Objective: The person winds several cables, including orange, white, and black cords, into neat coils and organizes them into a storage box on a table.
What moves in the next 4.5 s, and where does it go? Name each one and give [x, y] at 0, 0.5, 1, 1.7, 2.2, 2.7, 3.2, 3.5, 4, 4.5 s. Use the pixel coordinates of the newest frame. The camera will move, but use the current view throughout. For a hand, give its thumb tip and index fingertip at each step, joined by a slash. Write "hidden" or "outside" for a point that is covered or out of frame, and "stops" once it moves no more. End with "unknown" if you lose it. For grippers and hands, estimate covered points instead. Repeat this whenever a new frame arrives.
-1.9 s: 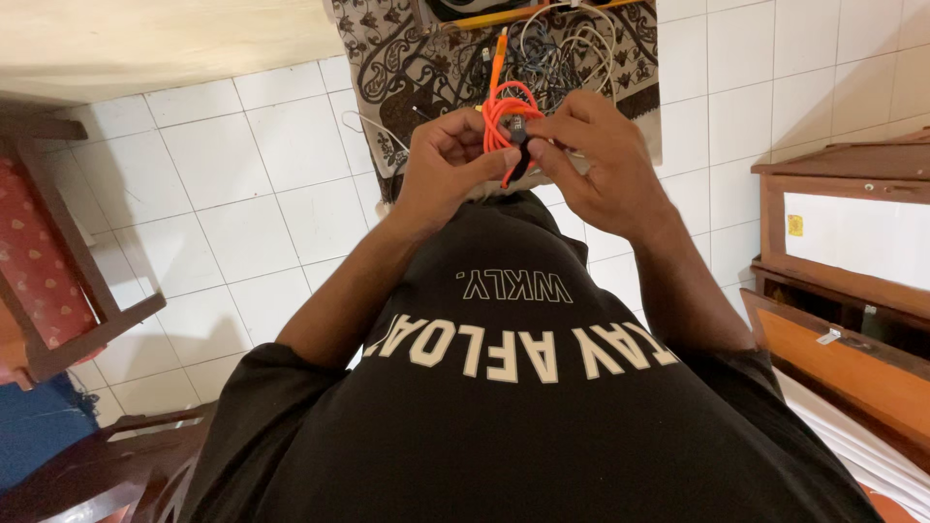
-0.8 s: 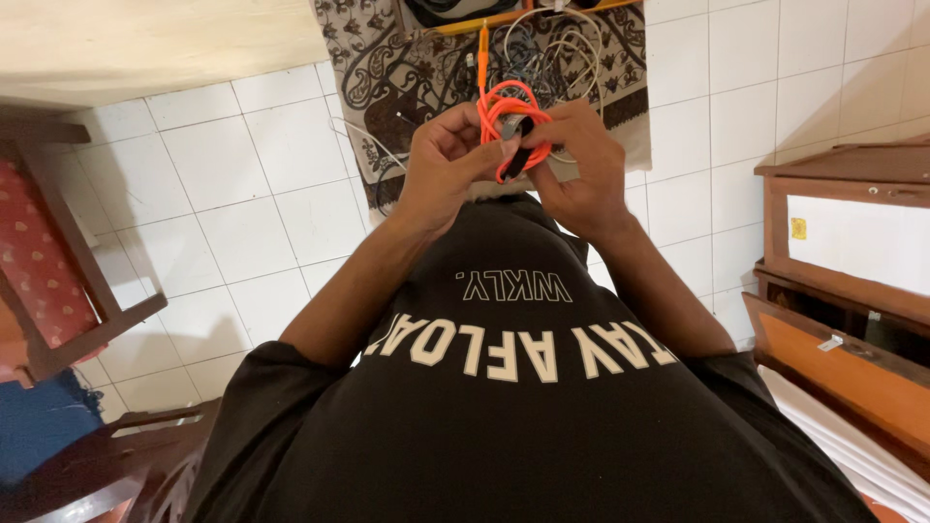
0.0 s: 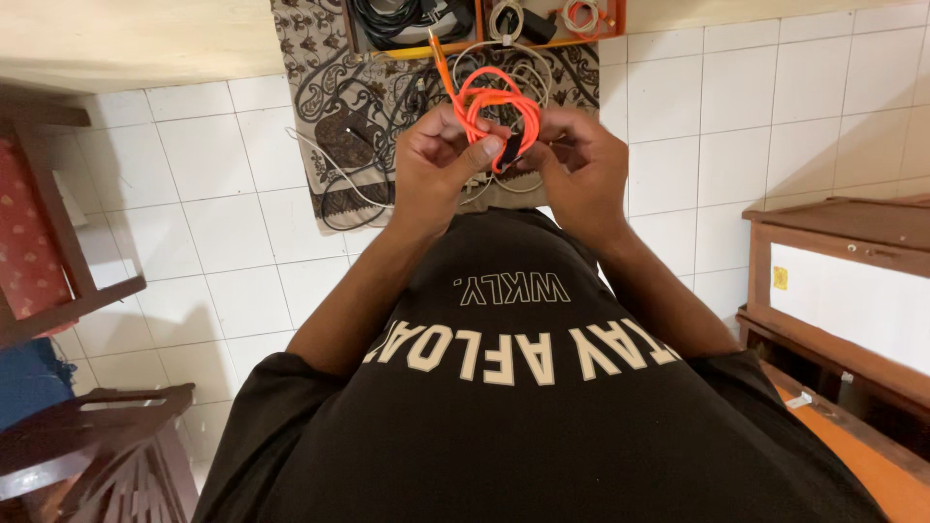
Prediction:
orange cable with black strap: [496, 113] [532, 96] [554, 79] [547, 76] [578, 90] [595, 108] [600, 110] [605, 115] [603, 111] [579, 105]
left hand: [493, 142]/[489, 129] [523, 119]/[517, 104] [575, 132]/[544, 92] [576, 121]/[538, 93] [582, 137]/[561, 104] [597, 158]/[585, 128] [601, 152]/[595, 129] [601, 151]/[602, 129] [609, 155]/[596, 120] [579, 142]/[570, 115]
right hand: [523, 143]/[526, 118] [563, 141]/[573, 128] [579, 139]/[578, 126] [585, 152]/[590, 160] [611, 152]/[622, 145] [619, 132]/[632, 130] [624, 123]/[639, 127] [618, 132]/[625, 118] [634, 177]/[619, 128] [581, 165]/[602, 121]

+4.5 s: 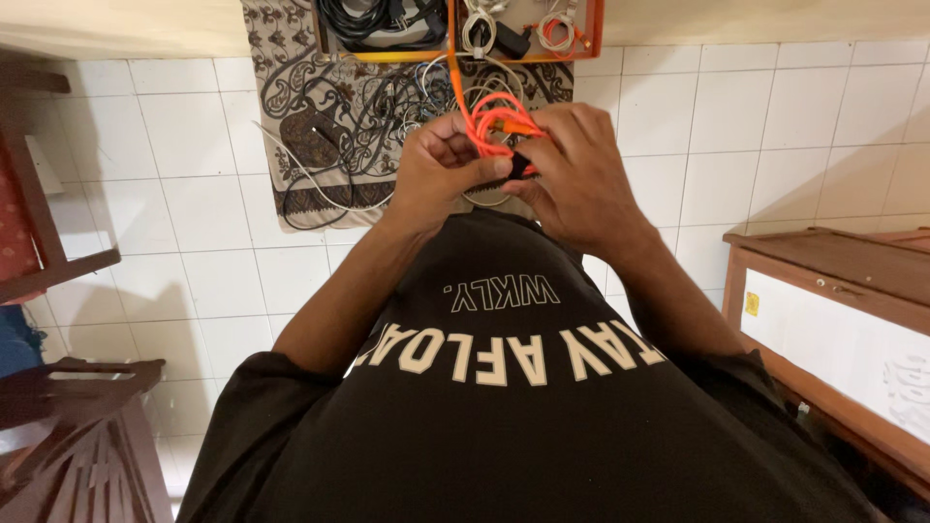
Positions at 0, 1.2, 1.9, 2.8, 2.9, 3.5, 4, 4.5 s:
orange cable with black strap: [501, 129] [508, 136] [525, 162] [518, 169] [518, 167] [515, 162] [518, 160] [527, 141]
left hand: [504, 165]/[497, 137] [486, 136]/[495, 96] [515, 175]/[523, 140] [512, 165]/[509, 138] [512, 164]/[506, 137] [517, 158]/[507, 131] [517, 151]/[514, 128] [521, 142]/[508, 122]
right hand: [498, 191]/[519, 148] [524, 142]/[514, 112] [547, 134]/[544, 121] [541, 147]/[530, 142] [538, 155]/[529, 147] [540, 164]/[538, 157] [550, 166]/[526, 111] [536, 149]/[542, 128]

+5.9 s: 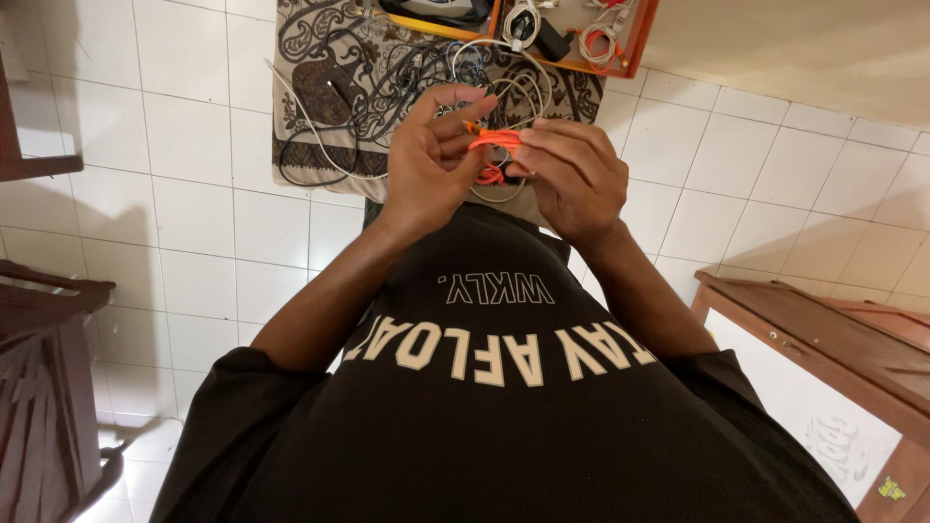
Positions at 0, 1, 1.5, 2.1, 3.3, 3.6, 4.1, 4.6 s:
orange cable with black strap: [494, 148] [499, 138] [506, 152] [599, 45] [580, 11] stops
white charging cable: [334, 167] [334, 167] [334, 167] [334, 167] [333, 157] [320, 152] [273, 103] [398, 80]
left hand: [487, 149]/[475, 94] [480, 140]/[469, 100] [495, 153]/[501, 125] [435, 165]/[422, 145] [369, 168]/[369, 164] [372, 168]/[373, 164] [259, 107]/[262, 98] [225, 37]/[226, 43]
right hand: [504, 163]/[520, 147] [519, 154]/[524, 123] [530, 130]/[524, 117] [606, 34]/[617, 17] [487, 193]/[492, 181] [374, 182]/[379, 147] [422, 138]/[424, 148] [708, 226]/[681, 223]

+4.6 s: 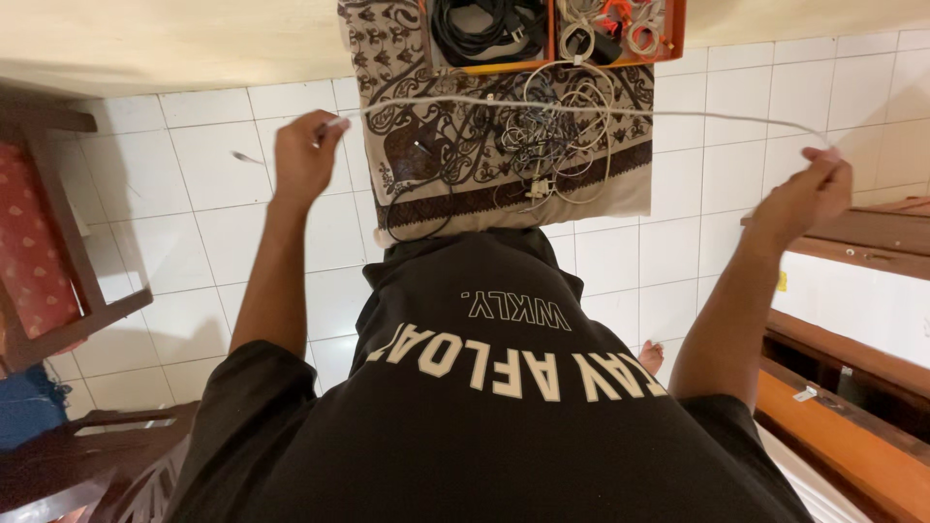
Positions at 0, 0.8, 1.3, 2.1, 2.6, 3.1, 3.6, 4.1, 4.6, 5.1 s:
white charging cable: [567, 108] [689, 111] [732, 120] [660, 170] [597, 134] [597, 108] [641, 196] [668, 162] [602, 130] [713, 204]
left hand: [346, 123]/[344, 127] [581, 132]/[569, 138] [630, 163]/[638, 167] [627, 207]/[669, 197] [595, 177]/[658, 118] [545, 139]/[610, 52] [576, 214]/[639, 197] [615, 189]/[663, 199] [571, 115]/[598, 63] [606, 207]/[601, 231]
right hand: [831, 158]/[801, 164] [706, 112]/[698, 128] [681, 138]/[718, 66] [629, 117]/[619, 115] [583, 128]/[571, 131] [549, 192]/[550, 176] [616, 186]/[633, 168] [638, 141]/[607, 138] [651, 166]/[637, 160] [563, 168]/[560, 171]

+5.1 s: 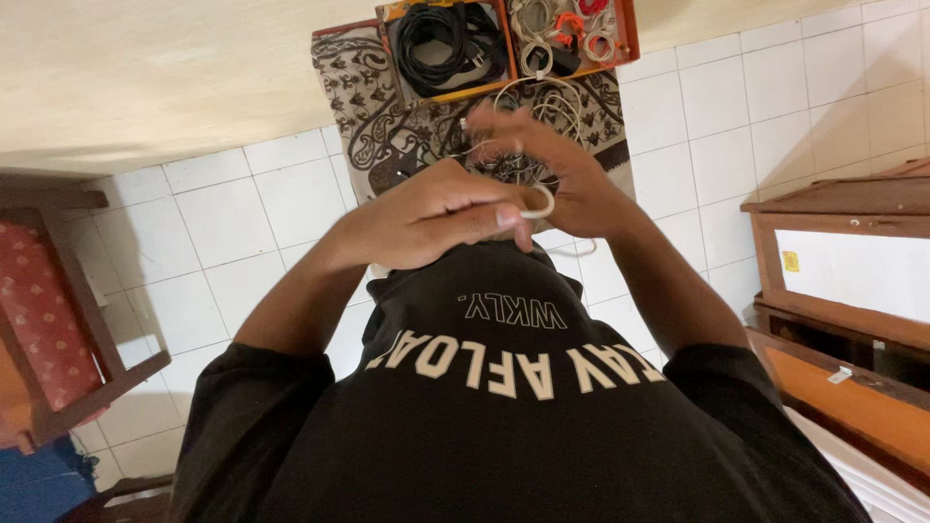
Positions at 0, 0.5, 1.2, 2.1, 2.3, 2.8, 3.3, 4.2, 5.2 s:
white charging cable: [543, 203] [482, 44] [433, 92] [468, 181] [506, 206] [455, 134] [453, 141] [495, 170] [572, 180]
left hand: [503, 219]/[514, 242] [92, 48]/[122, 49] [436, 171]/[455, 183] [469, 204]/[524, 178] [498, 264]/[546, 254] [503, 209]/[516, 105] [470, 148]/[506, 152] [522, 216]/[534, 189] [584, 208]/[618, 177]
right hand: [494, 186]/[496, 189] [789, 60]/[782, 66] [507, 160]/[532, 53] [494, 223]/[513, 216] [533, 159]/[534, 167] [481, 219]/[476, 212] [486, 214]/[485, 215] [487, 213]/[486, 194] [600, 188]/[601, 176]

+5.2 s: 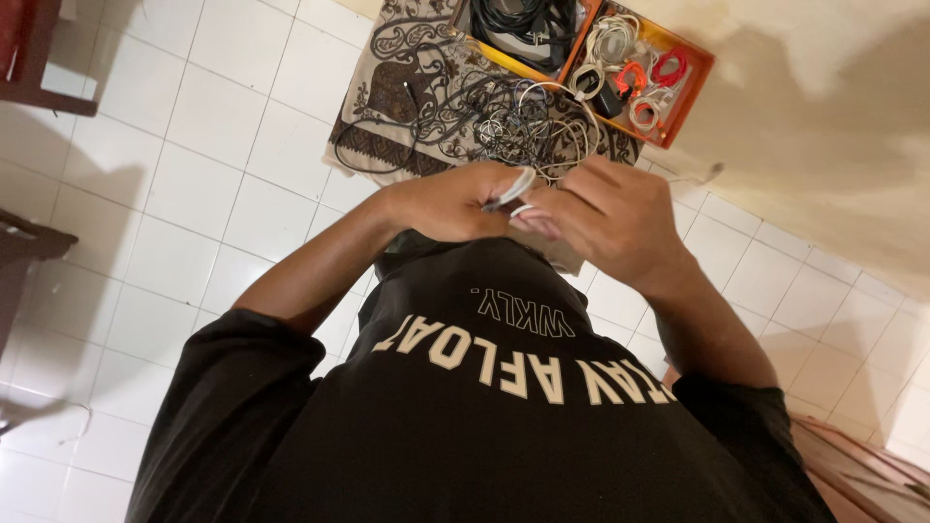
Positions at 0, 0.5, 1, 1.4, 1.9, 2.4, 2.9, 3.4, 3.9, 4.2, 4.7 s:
white charging cable: [514, 193] [531, 211] [528, 195] [550, 173] [544, 143] [535, 87] [538, 197] [525, 136] [539, 140] [551, 150] [562, 134]
left hand: [511, 227]/[555, 222] [526, 252]/[523, 263] [532, 241]/[523, 254] [531, 168]/[553, 195] [533, 196]/[586, 146] [517, 129]/[543, 103] [513, 226]/[522, 229] [512, 125]/[522, 138] [522, 122]/[524, 137] [529, 126]/[528, 147] [536, 121]/[540, 133]
right hand: [530, 215]/[536, 204] [531, 213]/[536, 190] [539, 186]/[546, 183] [595, 152]/[579, 162] [541, 154]/[527, 150] [490, 185]/[485, 166] [589, 164]/[585, 152] [574, 166]/[554, 156] [569, 176]/[554, 167] [599, 161]/[583, 155] [590, 150]/[598, 151]

